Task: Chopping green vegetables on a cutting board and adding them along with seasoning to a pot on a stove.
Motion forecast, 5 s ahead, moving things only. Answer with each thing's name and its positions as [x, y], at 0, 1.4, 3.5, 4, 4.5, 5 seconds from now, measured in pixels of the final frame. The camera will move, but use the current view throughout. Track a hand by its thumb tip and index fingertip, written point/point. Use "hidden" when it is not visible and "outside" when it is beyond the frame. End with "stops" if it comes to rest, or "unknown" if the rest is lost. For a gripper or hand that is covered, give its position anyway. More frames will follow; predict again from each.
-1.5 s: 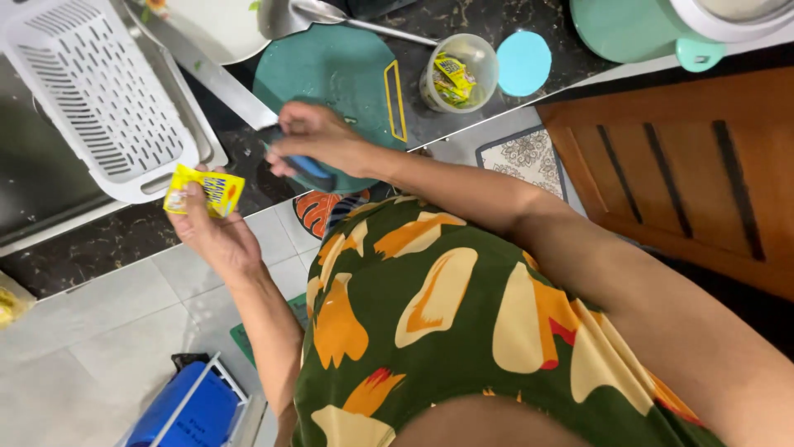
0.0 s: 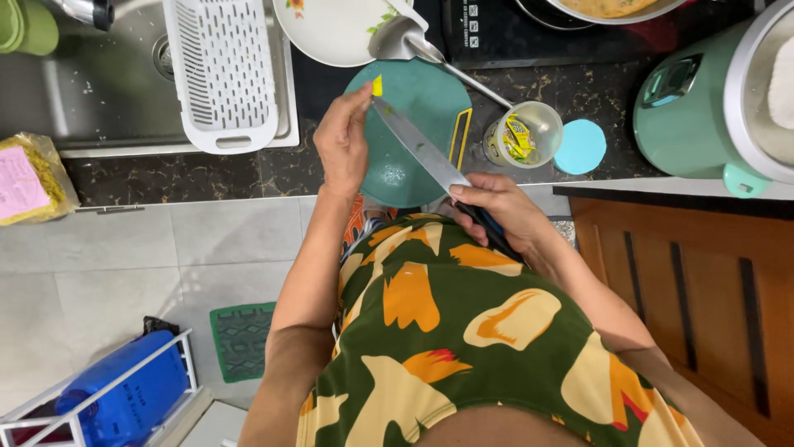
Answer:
yellow seasoning sachet: [375, 87] [389, 166] hidden hidden hidden hidden
kitchen knife with black and blue handle: [437, 165] [415, 109] stops
small yellow sachet corner: hidden [420, 139] [453, 90] stops
left hand: [361, 106]/[371, 91] [387, 158]/[395, 157] [371, 185]/[365, 153] [362, 188]/[356, 160] [370, 187]/[364, 159] [426, 161]/[423, 125]
right hand: [451, 190]/[458, 203] [421, 151]/[428, 165] outside outside unknown

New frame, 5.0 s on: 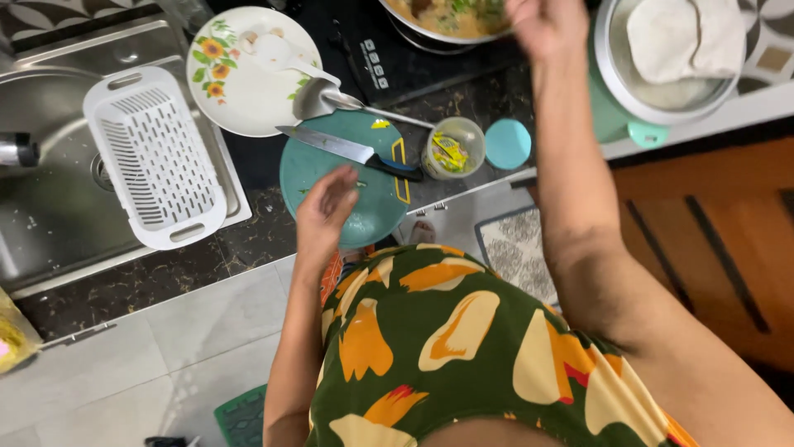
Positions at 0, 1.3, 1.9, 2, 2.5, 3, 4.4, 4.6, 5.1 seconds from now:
clear plastic jar of sachets: [453, 149] [453, 149] [436, 164] [445, 161] [494, 128] stops
round light blue lid: [507, 144] [523, 141] [437, 152] [453, 152] [507, 114] [516, 118] stops
long metal ladle: [375, 112] [375, 112] [375, 112] [375, 112] [375, 112] [366, 114] [530, 13] [514, 1] outside
left hand: [360, 196]/[348, 167] [451, 151]/[464, 133] [321, 181]/[323, 172] [309, 190]/[307, 179] [309, 236]/[305, 245] [314, 240]/[314, 249] [302, 250]/[305, 261] [303, 252]/[307, 263] [298, 258]/[302, 270]

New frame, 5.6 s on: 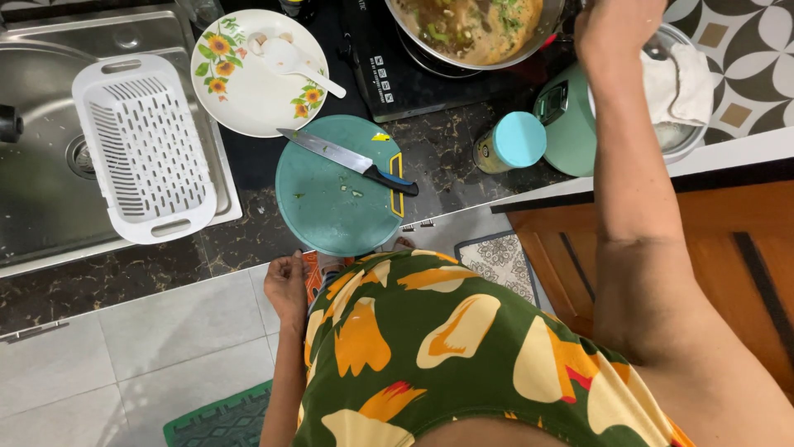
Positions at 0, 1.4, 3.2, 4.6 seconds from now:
long metal ladle: [576, 6] [564, 7] hidden [612, 4]
left hand: [297, 253]/[298, 262] [295, 259]/[296, 271] [298, 257]/[299, 266] [394, 343]/[371, 340]

